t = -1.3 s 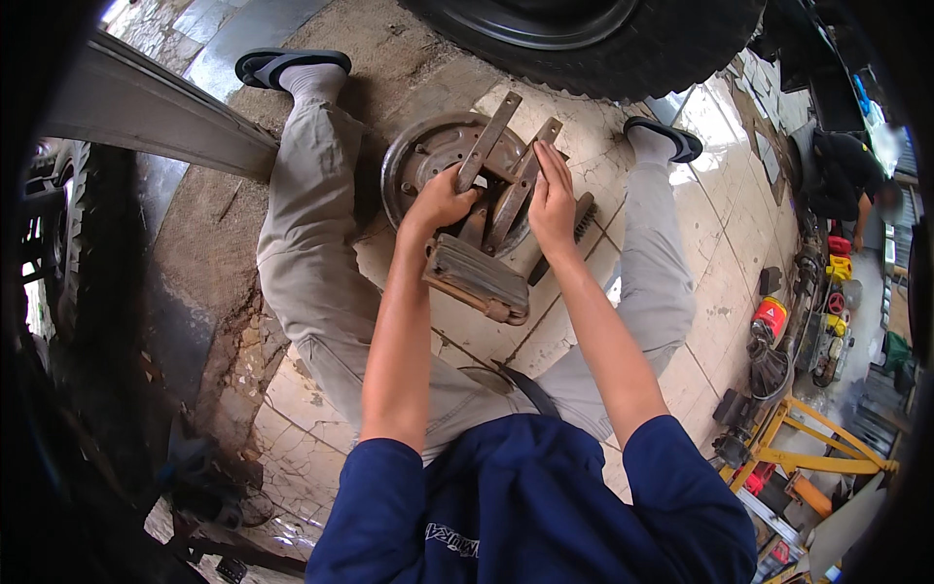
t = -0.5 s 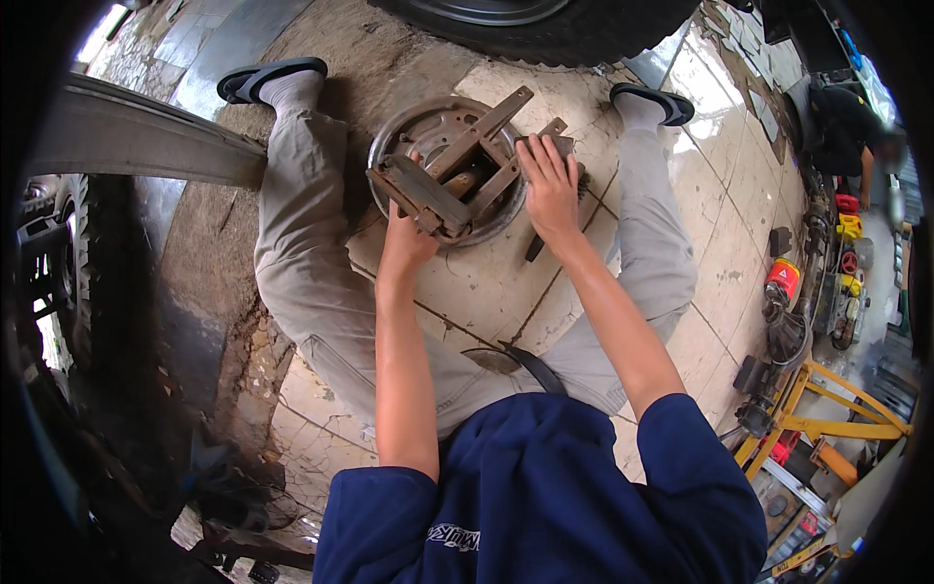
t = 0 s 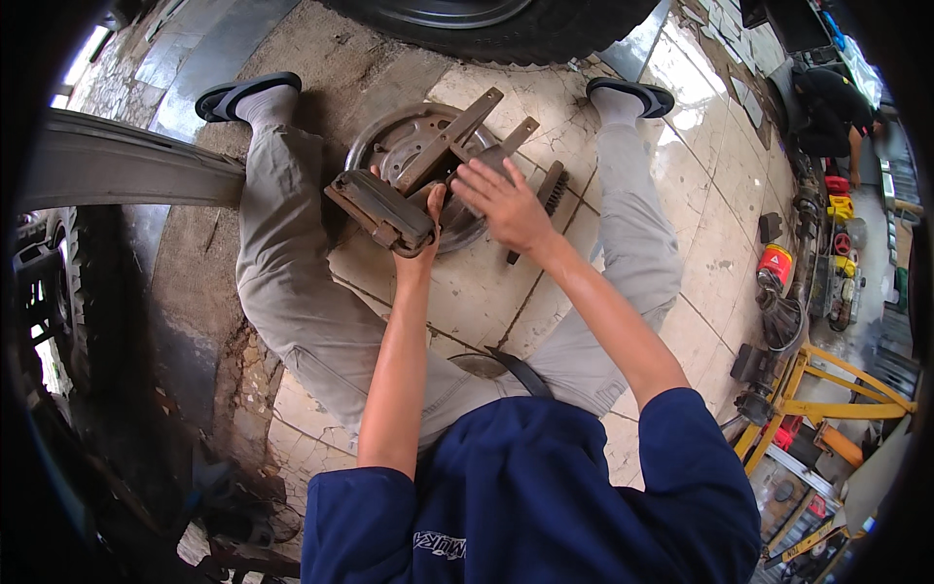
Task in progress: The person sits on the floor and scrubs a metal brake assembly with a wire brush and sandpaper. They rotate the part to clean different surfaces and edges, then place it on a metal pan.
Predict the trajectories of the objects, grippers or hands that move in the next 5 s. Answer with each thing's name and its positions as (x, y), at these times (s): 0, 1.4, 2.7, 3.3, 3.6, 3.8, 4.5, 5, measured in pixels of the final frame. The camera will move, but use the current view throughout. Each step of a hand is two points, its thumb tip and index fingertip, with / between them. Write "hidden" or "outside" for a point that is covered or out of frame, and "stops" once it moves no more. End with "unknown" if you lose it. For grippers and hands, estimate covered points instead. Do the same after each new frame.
reddish-brown sandpaper sheet: (486, 165) (491, 170) (518, 156) (504, 159) (484, 179) (535, 155) (540, 152) (528, 159)
left hand: (443, 188)/(379, 168) (392, 170)/(384, 158) (390, 166)/(391, 172) (397, 164)/(397, 170) (397, 165)/(399, 177) (397, 167)/(397, 175) (389, 166)/(389, 174) (386, 165)/(386, 172)
right hand: (494, 196)/(465, 171) (496, 199)/(468, 172) (499, 183)/(492, 149) (493, 189)/(478, 155) (491, 210)/(460, 183) (524, 186)/(510, 146) (527, 180)/(519, 142) (518, 188)/(510, 152)

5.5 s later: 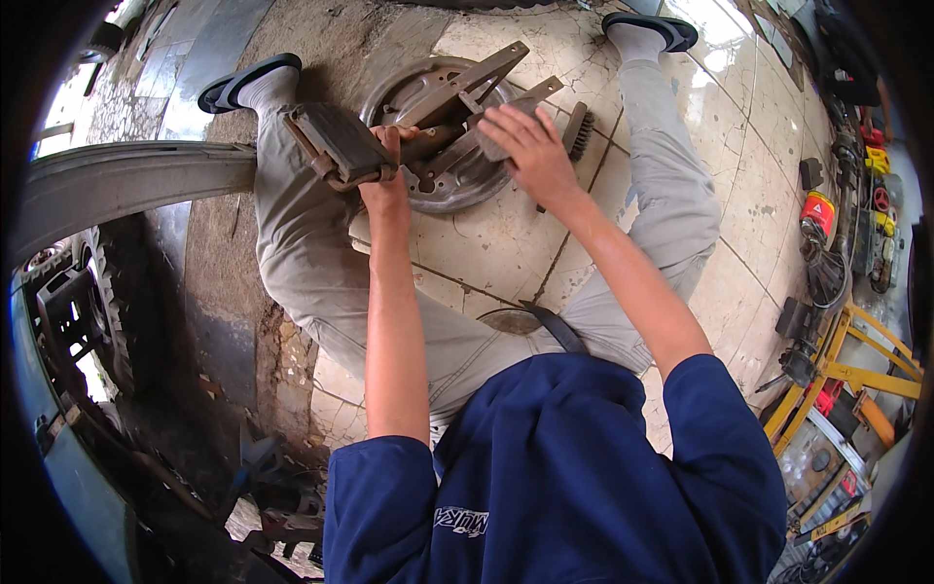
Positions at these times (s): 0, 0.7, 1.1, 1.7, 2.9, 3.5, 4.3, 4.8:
reddish-brown sandpaper sheet: (505, 127) (535, 100) (522, 107) (525, 99) (509, 99) (517, 98) stops
right hand: (508, 157)/(484, 124) (528, 136)/(515, 94) (516, 142)/(500, 105) (513, 125)/(502, 104) (495, 122)/(490, 108) (503, 119)/(495, 113) stops

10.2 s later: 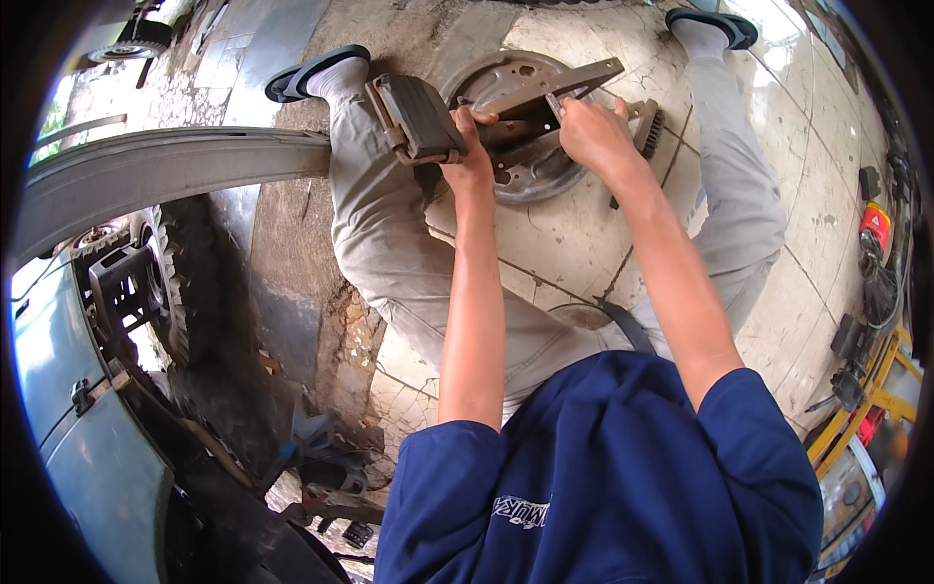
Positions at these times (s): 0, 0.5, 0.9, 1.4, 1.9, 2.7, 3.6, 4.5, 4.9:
reddish-brown sandpaper sheet: (587, 104) (587, 102) (595, 107) (620, 182) (600, 192) (589, 194) (610, 131) (546, 151) (633, 111)
left hand: (459, 107)/(481, 119) (457, 108)/(476, 119) (459, 106)/(476, 117) (456, 167)/(435, 156) (591, 204)/(575, 182) (566, 196)/(563, 169) (497, 175)/(450, 164) (487, 112)/(469, 101) (486, 110)/(468, 101)
right hand: (574, 117)/(568, 117) (575, 115)/(569, 112) (582, 122)/(572, 117) (657, 156)/(621, 134) (638, 165)/(608, 142) (600, 187)/(610, 144) (595, 143)/(584, 107) (555, 174)/(525, 142) (625, 142)/(599, 98)

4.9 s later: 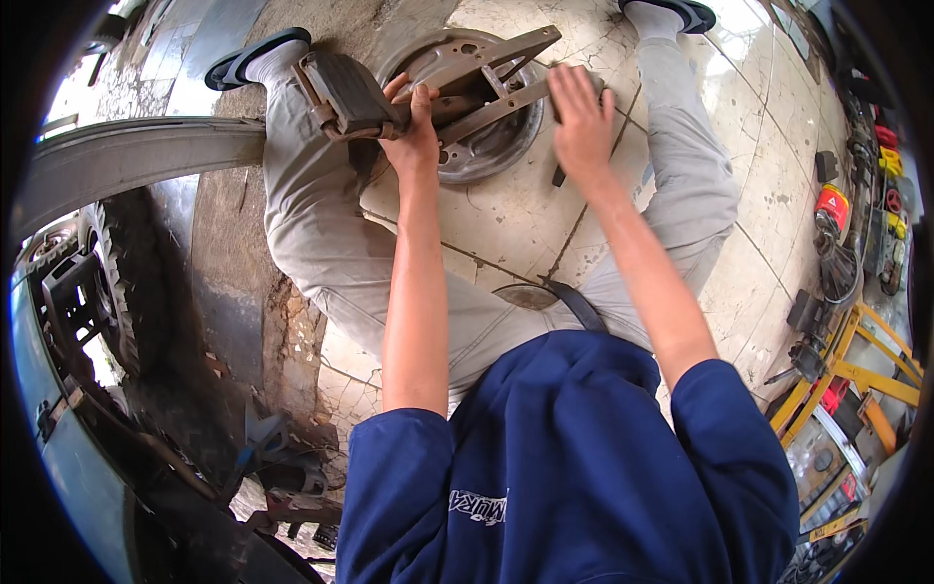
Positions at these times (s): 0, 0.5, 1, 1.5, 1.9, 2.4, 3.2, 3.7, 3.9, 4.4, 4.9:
reddish-brown sandpaper sheet: (576, 86) (569, 89) (484, 128) (575, 93) (489, 132) (527, 106) (498, 126) (573, 91) (571, 88) (550, 79) (601, 54)
left hand: (421, 87)/(403, 80) (419, 88)/(402, 81) (414, 91)/(399, 84) (414, 90)/(397, 84) (415, 89)/(398, 84) (419, 88)/(399, 81) (415, 89)/(397, 83) (416, 91)/(396, 79) (396, 112)/(357, 99) (252, 248)/(197, 183) (482, 150)/outside
right hand: (568, 118)/(541, 73) (569, 118)/(541, 80) (491, 153)/(461, 120) (568, 117)/(546, 75) (497, 154)/(472, 124) (533, 139)/(510, 95) (494, 156)/(473, 118) (570, 112)/(551, 77) (564, 112)/(551, 73) (534, 105)/(530, 69) (612, 71)/(590, 35)

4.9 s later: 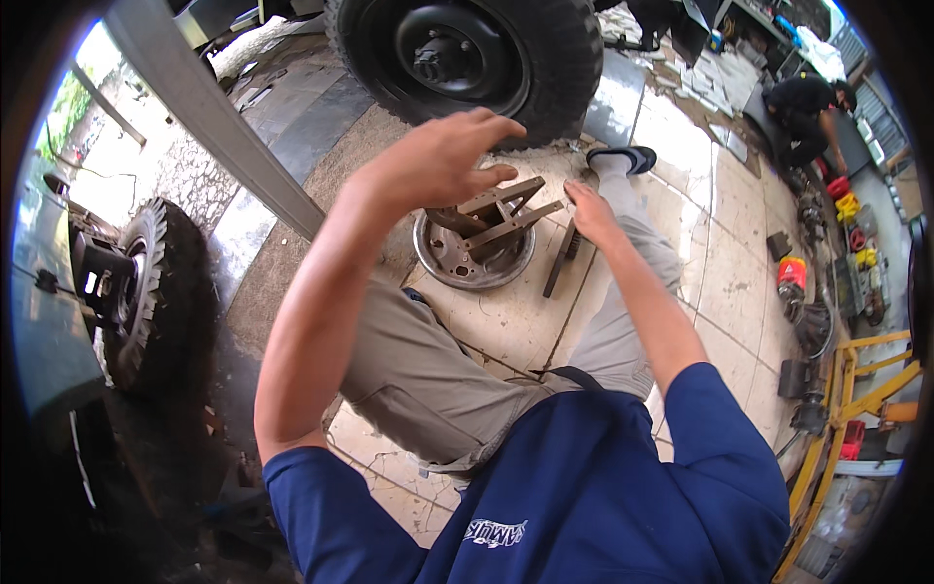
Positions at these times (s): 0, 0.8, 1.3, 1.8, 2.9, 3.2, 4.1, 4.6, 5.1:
rusty metal brake pedal assembly: (474, 222) (471, 225) (464, 234) (457, 236) (487, 223) (474, 225) (461, 193) (484, 193) (490, 187)
reddish-brown sandpaper sheet: (574, 197) (532, 138) (507, 132) (544, 139) (564, 143) (562, 141) (562, 154) (564, 147) (568, 141)
left hand: (508, 181)/(514, 132) (508, 252)/(508, 207) (500, 248)/(502, 220) (498, 244)/(501, 228) (489, 223)/(488, 222) (451, 200)/(458, 215) (425, 184)/(447, 169) (436, 184)/(463, 171) (439, 169)/(467, 164)
right hand: (581, 208)/(566, 185) (561, 136)/(523, 126) (535, 142)/(517, 140) (563, 146)/(548, 142) (576, 146)/(558, 140) (576, 145)/(557, 139) (585, 153)/(553, 146) (582, 146)/(554, 141) (583, 147)/(562, 141)

